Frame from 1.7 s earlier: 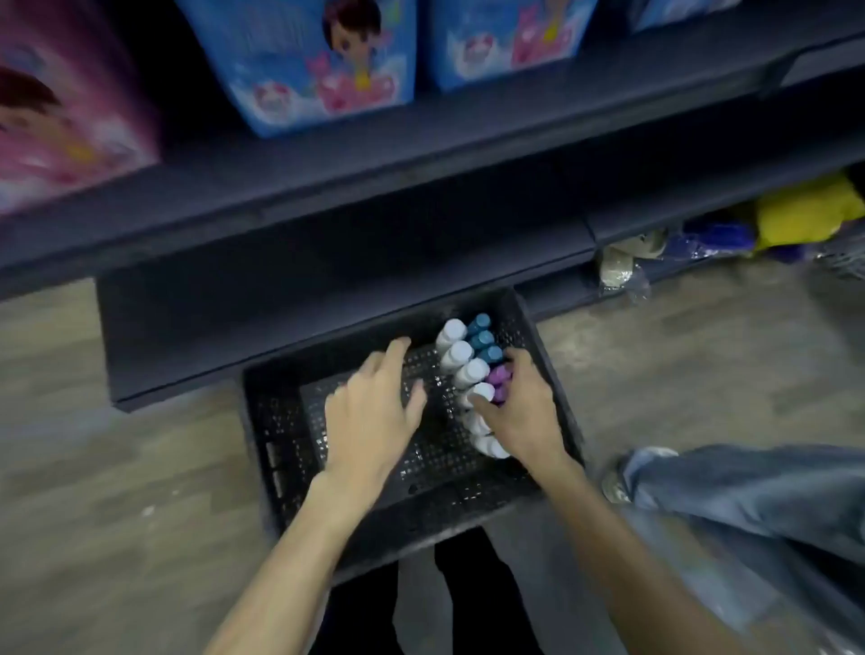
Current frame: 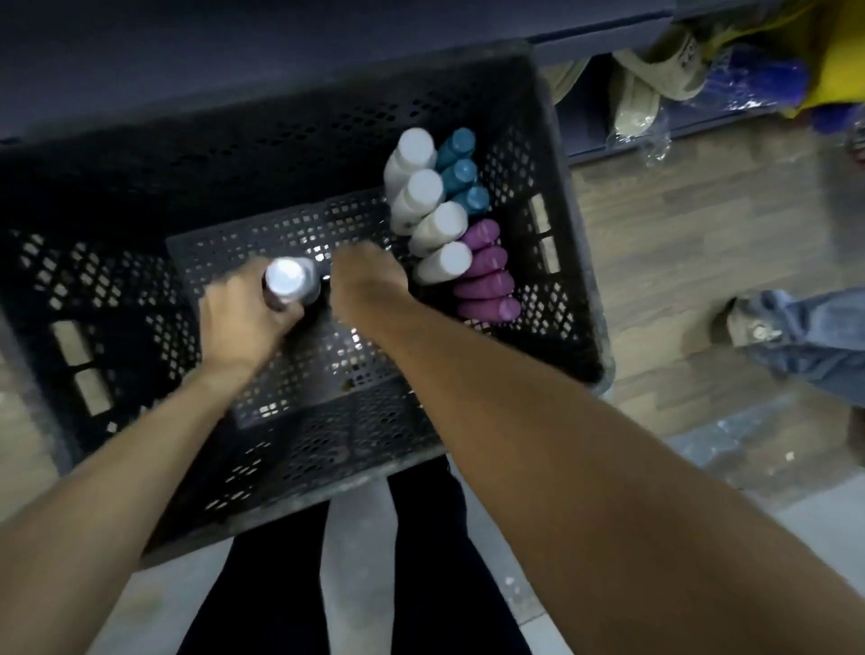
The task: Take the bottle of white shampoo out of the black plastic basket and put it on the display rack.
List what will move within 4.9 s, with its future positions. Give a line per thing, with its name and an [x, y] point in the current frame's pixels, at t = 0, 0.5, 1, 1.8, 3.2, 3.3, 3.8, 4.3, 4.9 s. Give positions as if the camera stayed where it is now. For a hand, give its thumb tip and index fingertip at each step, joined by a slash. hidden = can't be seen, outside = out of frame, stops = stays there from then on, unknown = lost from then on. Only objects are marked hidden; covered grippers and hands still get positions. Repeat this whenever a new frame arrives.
white shampoo bottle: [293, 281] [260, 267] [228, 254] [213, 249] hidden hidden hidden hidden hidden
white shampoo bottle: hidden hidden [267, 226] [287, 225] [198, 77] hidden hidden hidden hidden

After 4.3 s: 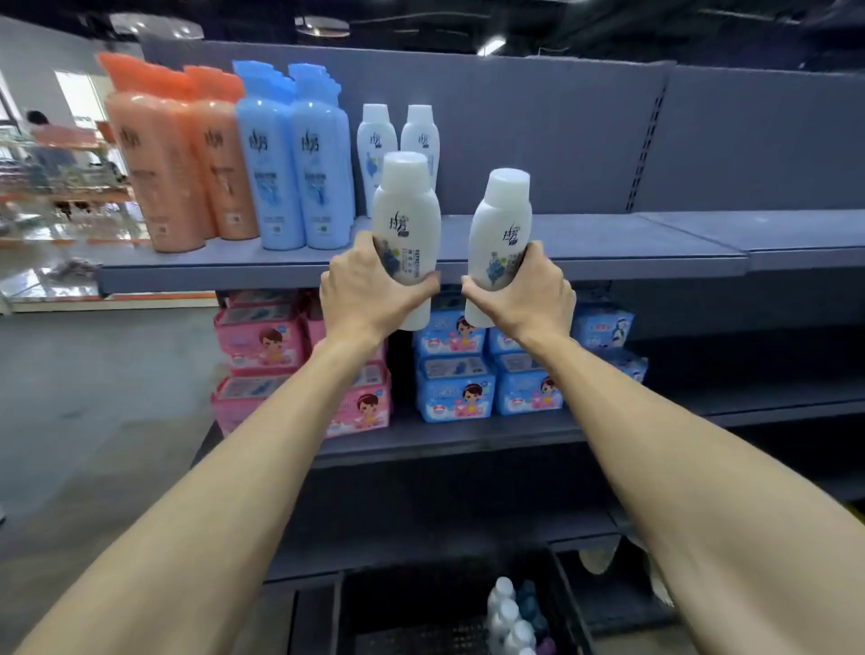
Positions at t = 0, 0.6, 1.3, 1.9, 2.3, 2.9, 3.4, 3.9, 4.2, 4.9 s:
white shampoo bottle: [406, 240] [391, 166] [390, 155] [383, 150] [378, 150] [379, 143] [379, 143] hidden hidden hidden
white shampoo bottle: [497, 246] [470, 166] [443, 158] [424, 154] [419, 153] [420, 147] [420, 147] hidden hidden hidden
left hand: [439, 273]/[386, 264] [424, 193]/[370, 190] [409, 204]/[372, 186] [399, 194]/[367, 181] [393, 194]/[363, 180] [396, 196]/[374, 181] [421, 206]/[406, 185] [458, 414]/[448, 396] [486, 598]/[482, 569] [503, 640]/[523, 613]
right hand: [464, 278]/[514, 268] [441, 198]/[490, 187] [421, 199]/[462, 182] [404, 191]/[441, 177] [402, 191]/[437, 178] [427, 195]/[452, 175] [450, 215]/[468, 197] [505, 409]/[516, 394] [520, 626]/[535, 610] outside/[528, 641]

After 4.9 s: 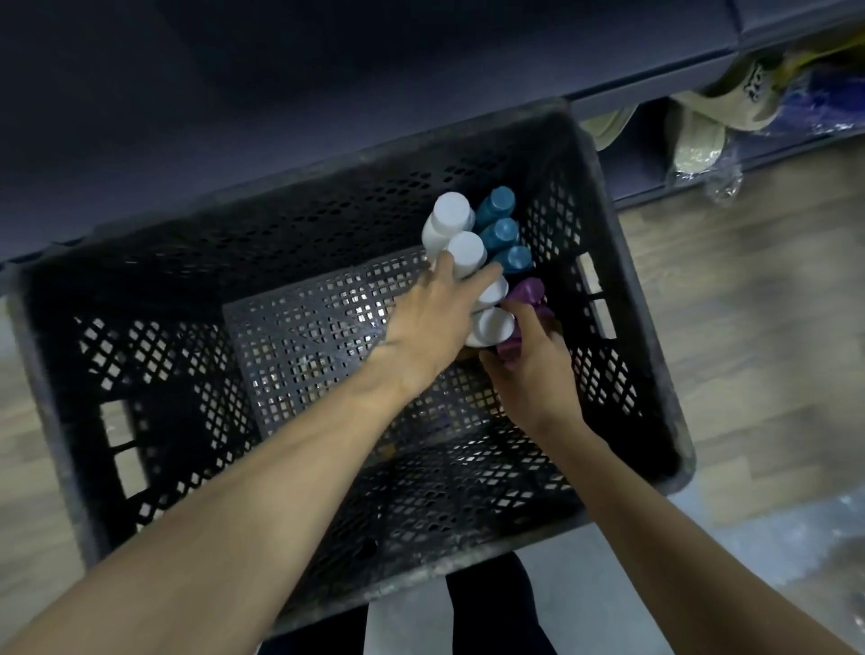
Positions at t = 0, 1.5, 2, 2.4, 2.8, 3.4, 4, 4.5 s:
white shampoo bottle: [489, 290] [254, 284] [256, 280] [270, 277] [273, 277] [261, 282] hidden hidden
white shampoo bottle: [488, 328] [283, 281] [274, 265] [298, 261] [317, 260] [329, 258] hidden hidden
left hand: [452, 310]/[491, 263] [261, 291]/[264, 246] [301, 306]/[252, 277] [314, 280]/[268, 274] [317, 274]/[255, 279] [309, 290]/[256, 280] unknown
right hand: [486, 352]/[499, 306] [330, 268]/[347, 233] [317, 261]/[341, 233] [321, 279]/[352, 256] [341, 281]/[373, 256] [330, 283]/[374, 253] unknown

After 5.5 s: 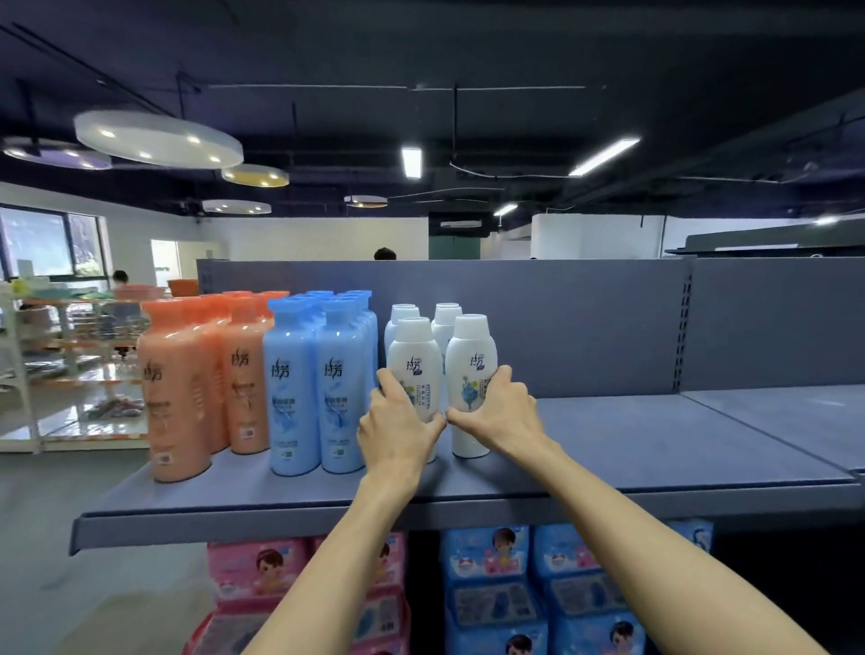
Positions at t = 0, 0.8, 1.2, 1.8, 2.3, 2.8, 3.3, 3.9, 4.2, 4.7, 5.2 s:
white shampoo bottle: [414, 382] [403, 365] [402, 352] stops
white shampoo bottle: [470, 384] [448, 363] [449, 355] stops
left hand: [444, 410]/[396, 390] [397, 414]/[391, 397] [422, 408]/[404, 380] [510, 623]/[490, 563] outside outside outside outside outside outside outside
right hand: [446, 410]/[490, 390] [429, 389]/[466, 374] [445, 394]/[485, 370] [534, 595]/[553, 560] outside outside outside outside outside outside outside

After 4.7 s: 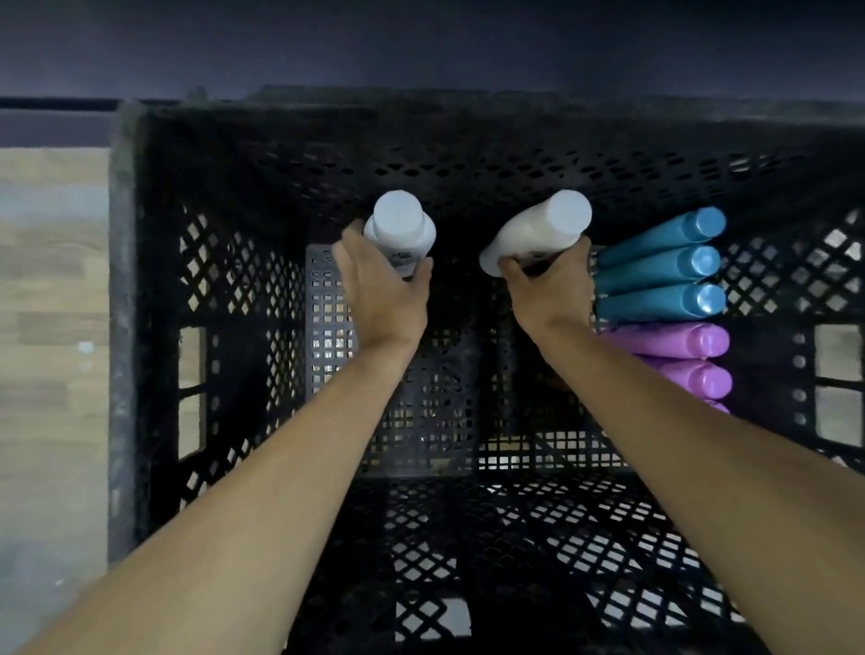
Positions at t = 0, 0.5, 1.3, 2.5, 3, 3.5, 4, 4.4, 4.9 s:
right hand: [506, 258]/[554, 241] [481, 251]/[539, 235] unknown

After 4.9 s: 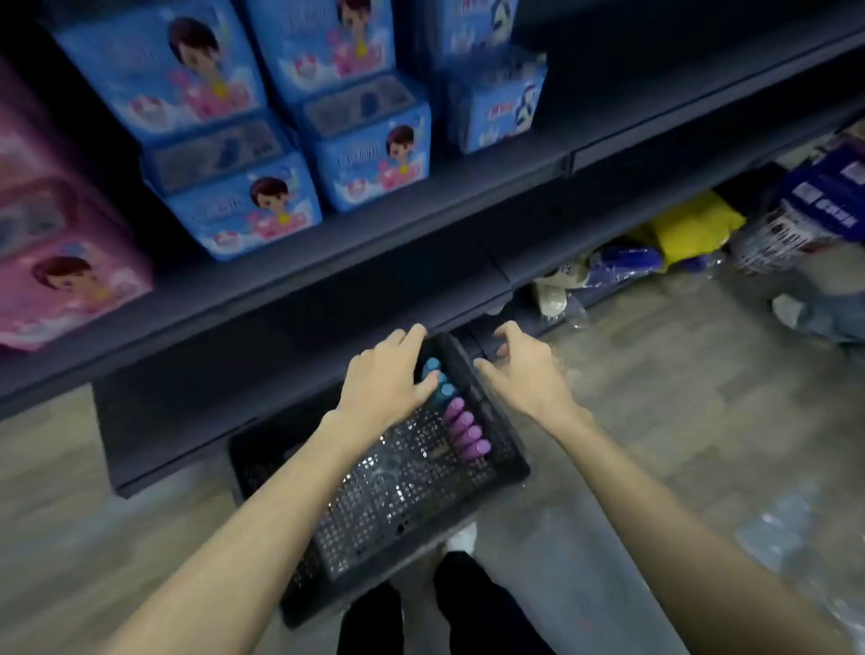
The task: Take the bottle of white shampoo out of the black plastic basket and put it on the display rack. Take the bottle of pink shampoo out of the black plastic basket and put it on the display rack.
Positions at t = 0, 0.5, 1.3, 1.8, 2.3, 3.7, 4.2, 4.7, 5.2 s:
pink shampoo bottle: [468, 436] [468, 436] [468, 441] [425, 453] [336, 375] hidden outside outside outside
pink shampoo bottle: [474, 450] [474, 450] [476, 462] [464, 460] [388, 363] outside outside outside outside
left hand: [441, 369]/[424, 336] [444, 466]/[450, 430] [463, 446]/[475, 436] [424, 463]/[422, 448] [343, 374]/[332, 340] unknown
right hand: [474, 362]/[494, 342] [472, 467]/[480, 455] [480, 457]/[477, 454] [475, 450]/[466, 446] [384, 351]/[383, 325] unknown

